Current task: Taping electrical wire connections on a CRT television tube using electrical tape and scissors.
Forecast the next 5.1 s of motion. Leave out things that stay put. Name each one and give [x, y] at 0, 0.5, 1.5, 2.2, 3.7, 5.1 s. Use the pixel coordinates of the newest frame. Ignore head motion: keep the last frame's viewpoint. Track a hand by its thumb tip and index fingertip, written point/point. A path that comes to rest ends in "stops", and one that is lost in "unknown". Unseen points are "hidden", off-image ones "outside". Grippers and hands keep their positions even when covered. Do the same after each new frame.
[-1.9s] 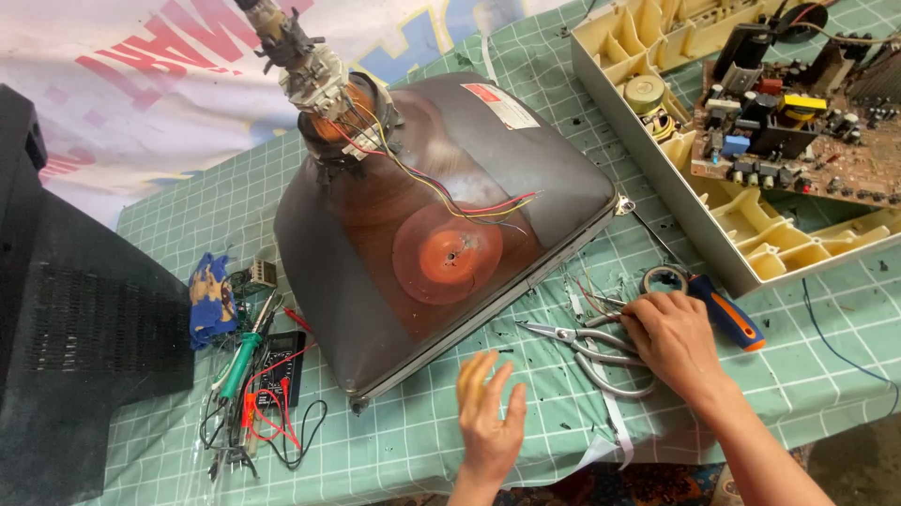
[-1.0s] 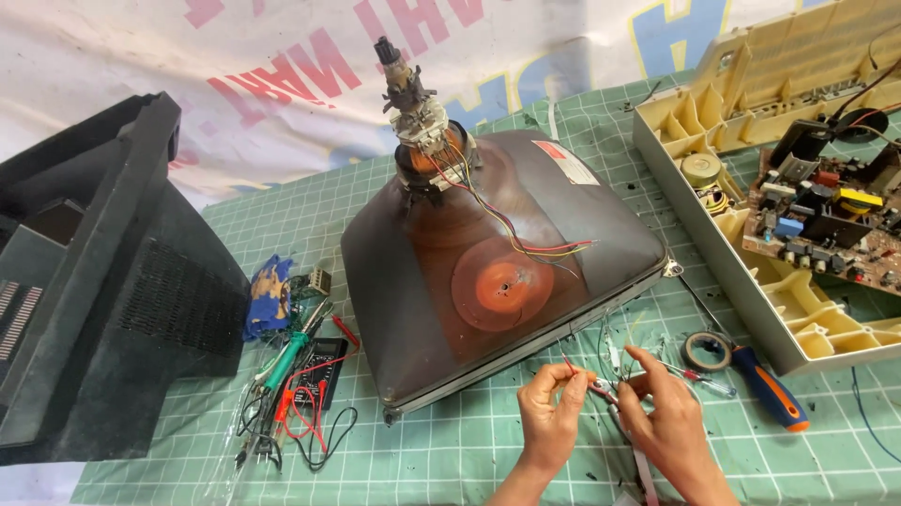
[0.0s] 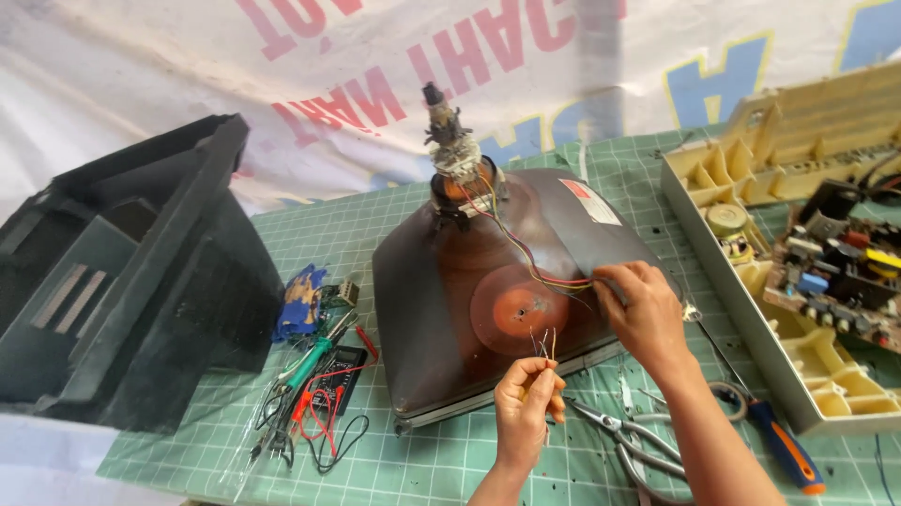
white connector with short wires: [546, 394] [548, 376] [465, 389] [471, 362] [475, 390] [480, 397]
red, yellow and blue CRT yoke wires: [529, 259] [523, 265] [502, 240] [510, 248] stops
left hand: [549, 372]/[555, 371] [546, 364]/[552, 361] [459, 340]/[465, 338] [463, 337]/[465, 341] [463, 341]/[470, 340] [468, 340]/[476, 334]
right hand: [597, 287]/[597, 275] [579, 294]/[578, 292] [472, 332]/[464, 312] [475, 338]/[468, 315] [480, 331]/[473, 328] [487, 334]/[471, 328]

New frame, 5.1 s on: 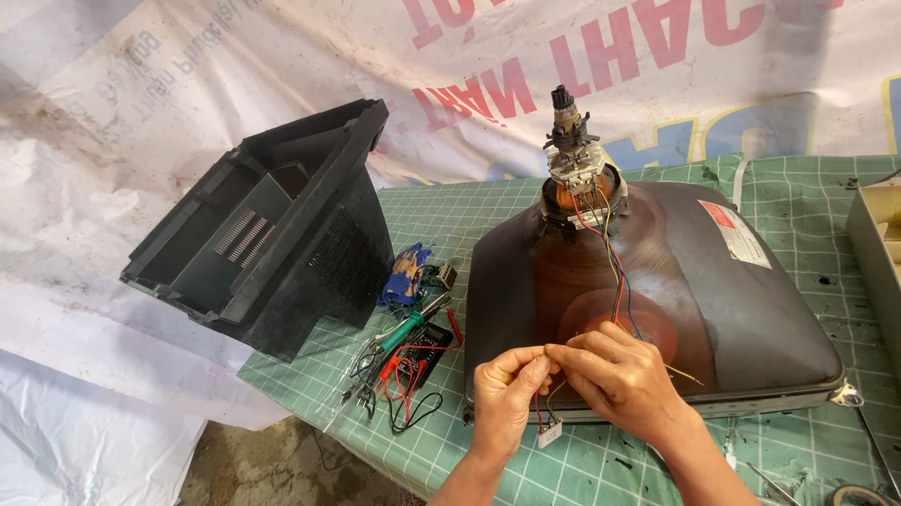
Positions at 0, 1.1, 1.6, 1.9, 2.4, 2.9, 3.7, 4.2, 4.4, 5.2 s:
black electrical tape roll: [857, 498] [857, 498] [857, 498] [857, 498] [857, 498] outside [682, 457] [611, 437] [601, 440] [598, 442]
white connector with short wires: [546, 419] [519, 414] [540, 422] [543, 426] [563, 423] [585, 424] [597, 470] [589, 459] [606, 474] hidden
red, yellow and blue CRT yoke wires: [617, 274] [616, 277] [614, 288] [607, 294] [592, 297] [599, 299] [619, 311] [616, 307] [617, 307] [624, 310]
left hand: [546, 358]/[557, 354] [554, 374]/[559, 380] [554, 376]/[550, 392] [542, 382]/[542, 393] [568, 390]/[570, 397] [580, 392]/[581, 398] [600, 407]/[602, 409] [594, 410]/[593, 418] [584, 401]/[586, 408] [594, 393]/[593, 398]
right hand: [566, 359]/[550, 348] [569, 376]/[569, 371] [565, 380]/[563, 383] [565, 386]/[564, 386] [780, 500]/[784, 482] outside [706, 503]/[695, 484] [630, 481]/[610, 456] [642, 489]/[646, 464] [604, 476]/[630, 442]

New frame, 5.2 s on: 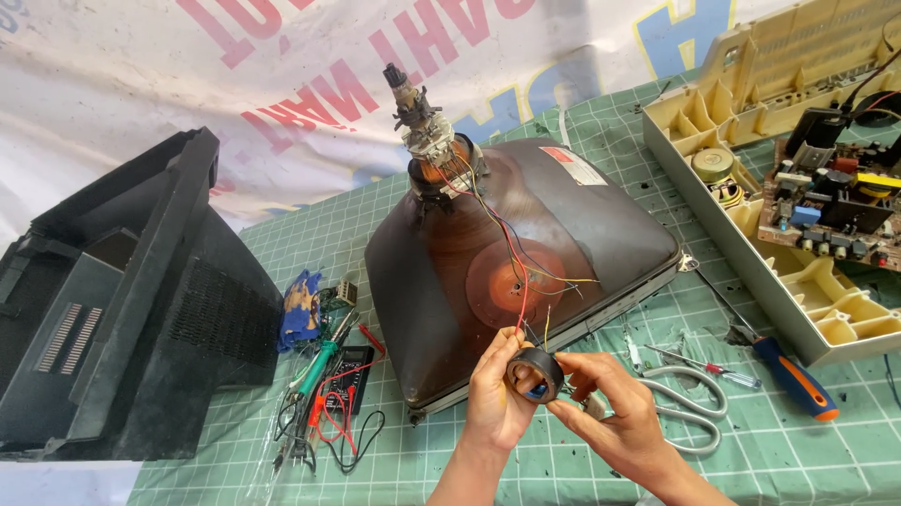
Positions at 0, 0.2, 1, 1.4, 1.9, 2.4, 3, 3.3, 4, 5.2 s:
black electrical tape roll: [535, 375] [542, 371] [552, 375] [538, 381] [545, 380] [543, 378] [547, 384] stops
left hand: [517, 336]/[518, 341] [519, 339]/[520, 339] [526, 339]/[529, 346] [515, 335]/[525, 346] [518, 336]/[526, 346] [516, 334]/[525, 342] [518, 335]/[525, 343] [529, 332]/[535, 341] [523, 334]/[531, 341] [536, 333]/[539, 345]
right hand: [549, 402]/[559, 362] [558, 396]/[574, 347] [548, 404]/[554, 344] [560, 392]/[553, 377] [568, 387]/[576, 396] [561, 389]/[564, 381] [569, 398]/[579, 404] [584, 382]/[590, 392] [565, 392]/[564, 382] [580, 380]/[577, 386]

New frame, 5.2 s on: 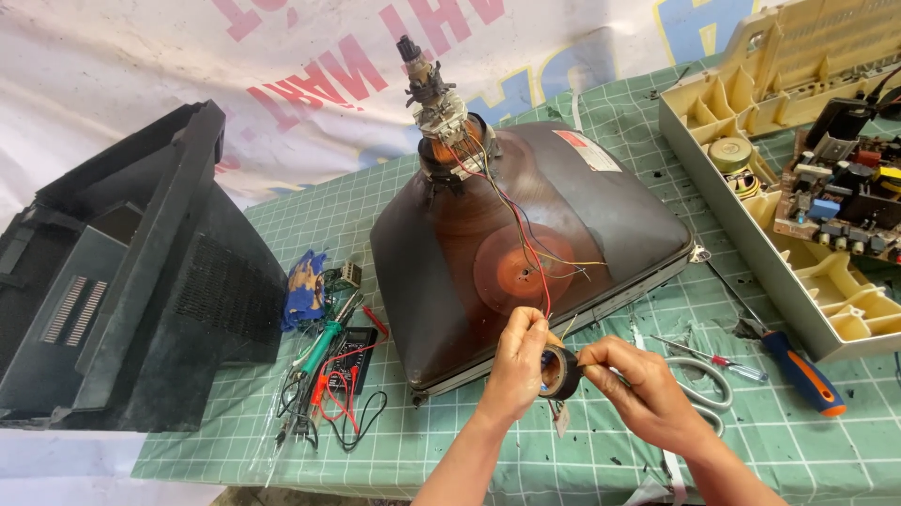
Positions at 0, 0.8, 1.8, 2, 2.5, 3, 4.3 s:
black electrical tape roll: [558, 372] [531, 376] [523, 382] [549, 355] [535, 362] [536, 365] [544, 366]
white connector with short wires: [559, 412] [534, 420] [527, 418] [511, 382] [527, 390] [548, 398] [540, 390]
left hand: [544, 321]/[546, 333] [541, 330]/[540, 338] [529, 321]/[530, 326] [522, 317]/[526, 325] [520, 313]/[524, 325] [526, 311]/[528, 323] [524, 320]/[528, 324]
right hand: [588, 368]/[584, 375] [545, 379]/[522, 389] [541, 381]/[515, 379] [553, 371]/[551, 340] [551, 374]/[551, 331] [556, 367]/[556, 361] [559, 371]/[554, 365]

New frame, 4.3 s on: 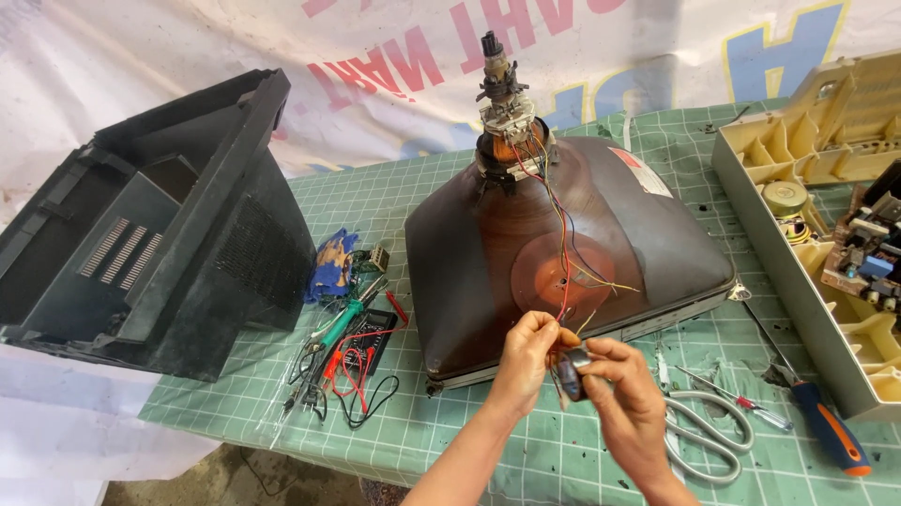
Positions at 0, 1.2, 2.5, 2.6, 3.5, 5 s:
black electrical tape roll: [572, 372] [577, 346] [571, 344] [571, 344] [567, 338] [542, 345]
white connector with short wires: [562, 396] [527, 379] hidden hidden [533, 383] [535, 354]
left hand: [556, 325]/[560, 330] [550, 324]/[553, 323] [552, 328]/[558, 323] [554, 327]/[558, 323] [550, 328]/[555, 335] [531, 330]/[533, 342]
right hand: [589, 379]/[585, 372] [569, 319]/[562, 318] [557, 320]/[550, 313] [558, 317]/[549, 312] [570, 343]/[570, 304] [553, 338]/[542, 310]

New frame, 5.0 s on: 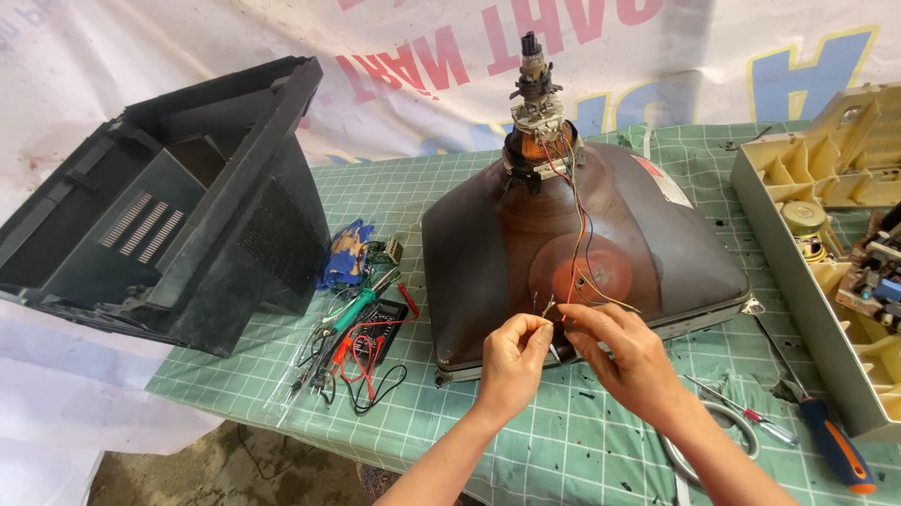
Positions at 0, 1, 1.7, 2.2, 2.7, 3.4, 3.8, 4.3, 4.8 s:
black electrical tape roll: [560, 343] [545, 349] [545, 352] [545, 352] [561, 343] [596, 349] [599, 353] [599, 355] [607, 354]
white connector with short wires: [552, 351] hidden hidden hidden [527, 381] [555, 367] [546, 381] hidden hidden
left hand: [550, 328]/[551, 340] [539, 341]/[530, 318] [537, 335]/[523, 315] [535, 340]/[531, 322] [551, 338]/[551, 328] [575, 333]/[574, 343] [573, 332]/[575, 326] [580, 334]/[577, 343] [589, 332]/[582, 348]
right hand: [573, 336]/[564, 308] [552, 322]/[551, 323] [553, 335]/[542, 325] [552, 330]/[540, 316] [557, 366]/[567, 350] [592, 369]/[600, 364] [593, 373]/[602, 366] [592, 375]/[600, 369] [602, 375]/[607, 363]

